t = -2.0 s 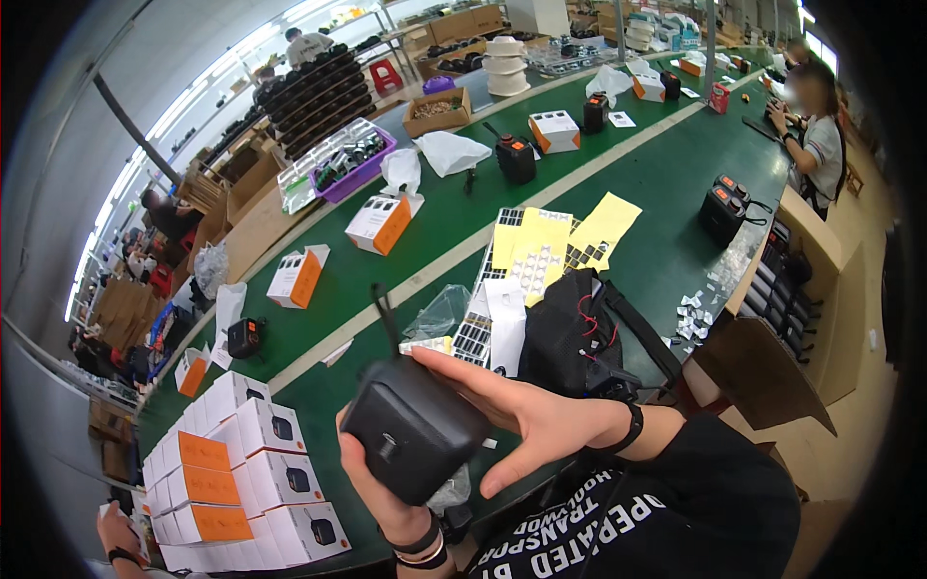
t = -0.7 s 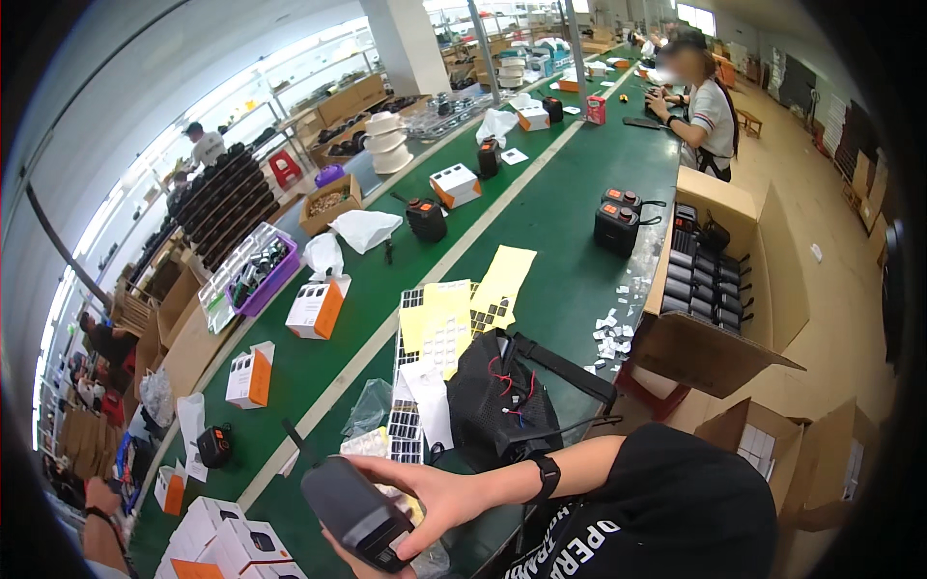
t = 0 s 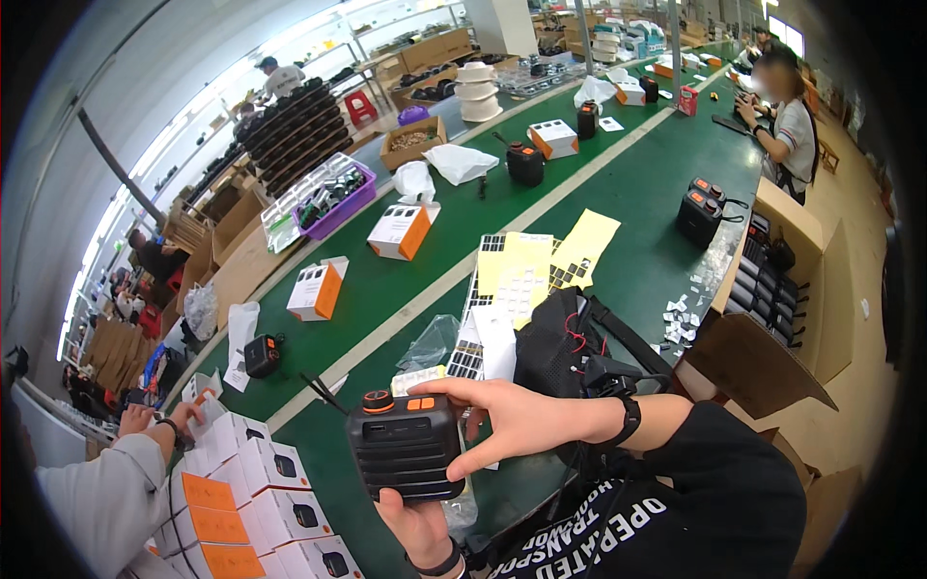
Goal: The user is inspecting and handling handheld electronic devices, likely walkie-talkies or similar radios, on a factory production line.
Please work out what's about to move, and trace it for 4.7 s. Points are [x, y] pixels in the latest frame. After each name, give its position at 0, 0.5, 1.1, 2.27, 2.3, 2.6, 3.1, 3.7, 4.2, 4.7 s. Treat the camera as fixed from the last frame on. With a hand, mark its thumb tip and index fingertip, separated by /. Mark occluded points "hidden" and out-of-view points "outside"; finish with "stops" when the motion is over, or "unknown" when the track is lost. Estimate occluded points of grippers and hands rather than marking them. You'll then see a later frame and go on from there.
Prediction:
black portable speaker with orange knob: [407, 446] [388, 278] [426, 254] stops
black portable speaker with orange knob: [262, 355] [262, 355] [262, 355] [407, 552] [409, 553] [432, 498] [422, 492] [386, 482] [369, 494] [355, 495]
left hand: [377, 495]/[380, 443] [381, 515]/[370, 486] [388, 519]/[384, 513] [351, 564]/[368, 481] [362, 565]/[388, 477] [450, 551]/[403, 468] [443, 543]/[367, 479] [329, 493]/[340, 454] [331, 509]/[320, 470] [349, 518]/[315, 485]
right hand: [452, 472]/[411, 391] [416, 282]/[436, 257] [316, 338]/[331, 328] [371, 502]/[400, 489] [383, 511]/[412, 499] [469, 442]/[464, 446] [457, 509]/[423, 432] [420, 444]/[390, 426] [428, 475]/[425, 472] [399, 505]/[398, 501]

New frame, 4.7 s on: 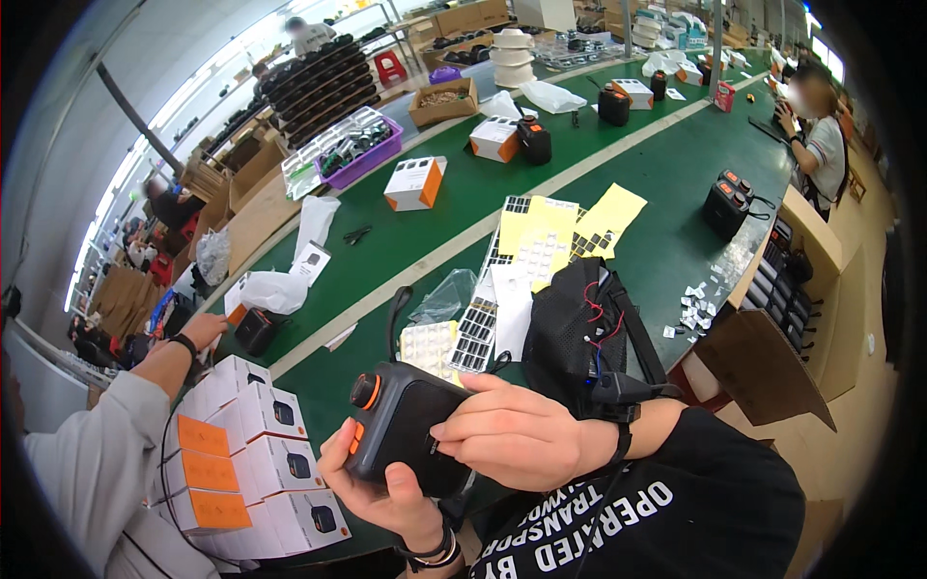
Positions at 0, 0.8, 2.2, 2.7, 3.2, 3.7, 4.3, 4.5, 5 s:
black portable speaker with orange knob: [410, 430] [395, 436] [375, 440] [375, 439] [372, 441] [376, 441] [386, 436] [360, 425] [366, 398]
left hand: [391, 464]/[344, 425] [377, 469]/[331, 435] [359, 468]/[318, 438] [358, 466]/[327, 432] [334, 457]/[332, 418] [335, 456]/[337, 416] [342, 454]/[337, 418] [309, 431]/[352, 398] [334, 419]/[369, 382]
right hand: [453, 448]/[459, 440] [448, 453]/[445, 445] [422, 451]/[429, 453] [414, 456]/[415, 450] [410, 462]/[402, 448] [405, 456]/[399, 444] [386, 420]/[374, 350] [404, 372]/[375, 350] [390, 454]/[380, 356]

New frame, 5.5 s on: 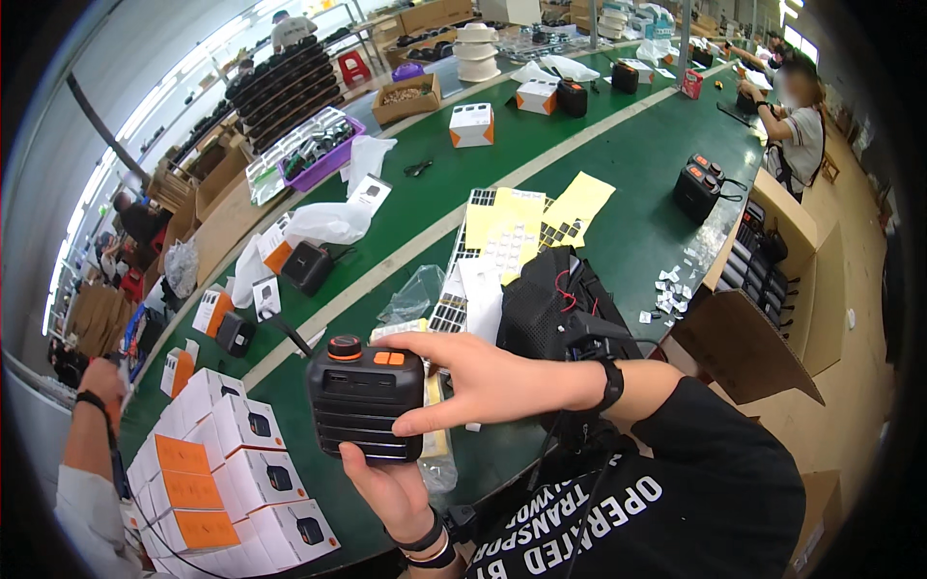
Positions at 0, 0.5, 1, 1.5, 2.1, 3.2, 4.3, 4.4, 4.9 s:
black portable speaker with orange knob: [366, 401] [413, 185] [459, 151] stops
black portable speaker with orange knob: [306, 266] [306, 266] [290, 260] [304, 265] [301, 499] [333, 428] [384, 246] [405, 219] [425, 177]
black portable speaker with orange knob: [235, 333] [235, 333] [235, 333] [235, 333] [235, 333] [235, 333] [235, 333] [235, 333] [254, 303]
left hand: [333, 446]/[346, 398] [352, 472]/[361, 456] [315, 501]/[343, 504] [323, 511]/[345, 511] [369, 517]/[295, 477] [293, 449]/[322, 418] [329, 475]/[318, 441] [327, 484]/[317, 453] [318, 493]/[315, 471]
right hand: [406, 436]/[377, 339] [419, 196]/[434, 178] [313, 291]/[341, 244] [326, 286]/[339, 236] [395, 470]/[321, 457] [360, 488]/[337, 379] [372, 272]/[388, 240] [384, 240]/[400, 210] [296, 299]/[312, 253]

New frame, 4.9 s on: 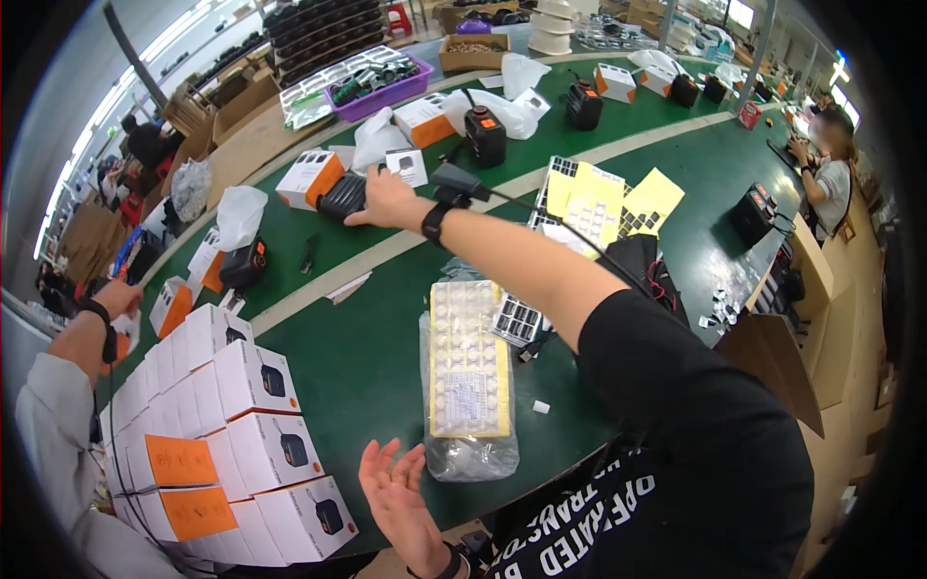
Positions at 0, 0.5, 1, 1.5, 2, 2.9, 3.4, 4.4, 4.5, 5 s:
black portable speaker with orange knob: [346, 198] [329, 239] [530, 493] [595, 481] [507, 440] [481, 426] [492, 414] [459, 322] [436, 220] [463, 137]
left hand: [392, 480]/[373, 445] [367, 475]/[346, 443] [525, 535]/[420, 467] [561, 517]/[470, 464] [403, 456]/[388, 400] [415, 452]/[462, 398] [453, 454]/[453, 393] [479, 464]/[399, 423] [447, 479]/[393, 432] [368, 505]/[349, 471]
right hand: [350, 225]/[378, 176] [357, 272]/[359, 192] [569, 425]/[485, 421] [584, 471]/[531, 401] [595, 465]/[515, 348] [540, 491]/[483, 340] [541, 462]/[482, 335] [486, 300]/[483, 285] [444, 205]/[477, 202] [377, 188]/[383, 146]

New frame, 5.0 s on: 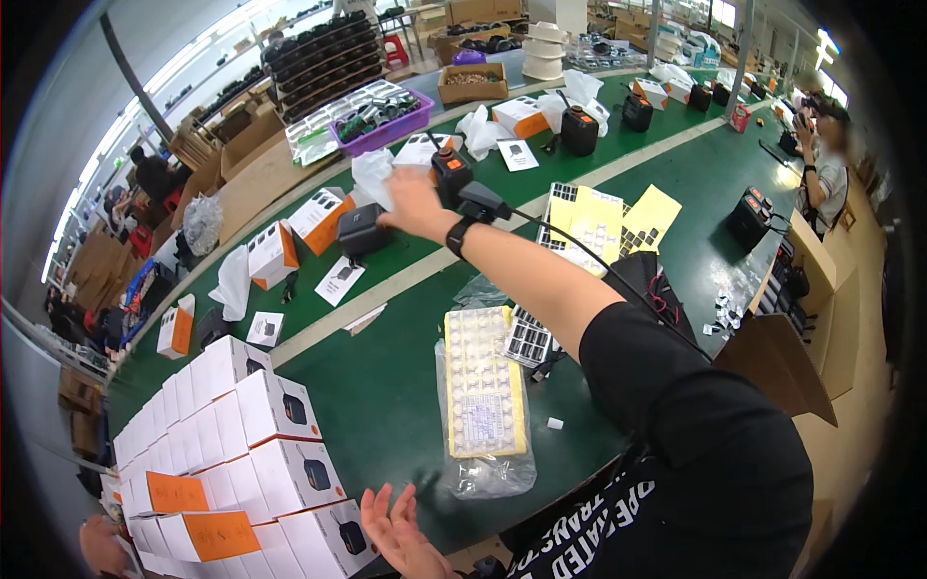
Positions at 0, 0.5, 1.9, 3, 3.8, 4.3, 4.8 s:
black portable speaker with orange knob: [362, 230] [368, 230] [538, 486] [507, 453] [514, 416] [507, 468] [436, 217]
left hand: [390, 521]/[371, 491] [394, 514]/[379, 497] [541, 529]/[439, 468] [465, 495]/[399, 431] [491, 489]/[425, 406] [478, 535]/[441, 400] [406, 487]/[388, 451]
right hand: [386, 224]/[389, 183] [394, 249]/[389, 210] [551, 506]/[498, 397] [573, 403]/[492, 372] [550, 462]/[562, 384] [571, 443]/[517, 366] [438, 213]/[464, 198]

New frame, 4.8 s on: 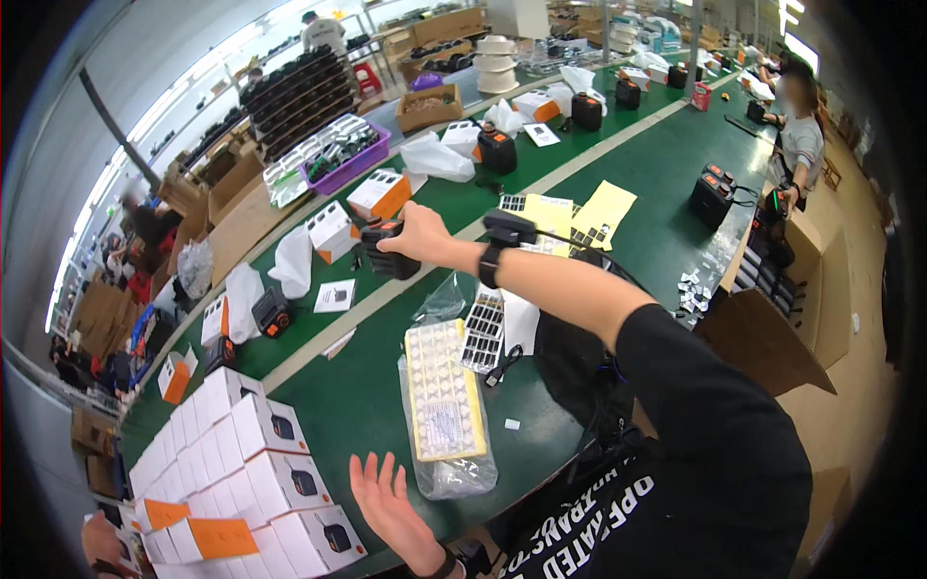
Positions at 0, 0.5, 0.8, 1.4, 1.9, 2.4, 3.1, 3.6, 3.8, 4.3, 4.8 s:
black portable speaker with orange knob: [390, 248] [417, 207] stops
black portable speaker with orange knob: [271, 313] [271, 313] [299, 282] hidden hidden [529, 380] [503, 446] [490, 423] [489, 389] [462, 445] [443, 453]
left hand: [369, 486]/[357, 457] [400, 494]/[378, 486] [397, 490]/[373, 477] [381, 494]/[363, 476] [386, 479]/[394, 450] [495, 458]/[408, 403] [515, 496]/[421, 412] [463, 469]/[403, 410] [466, 467]/[398, 408] [442, 510]/[396, 429] [461, 515]/[374, 440]
right hand: [384, 246]/[408, 228] [321, 297]/[326, 279] [289, 317]/[293, 312] [284, 308]/[297, 317] [435, 358]/[468, 386] [542, 444]/[512, 338] [567, 482]/[536, 409] [537, 460]/[492, 358] [517, 427]/[507, 362] [525, 482]/[515, 380] [506, 466]/[512, 445]

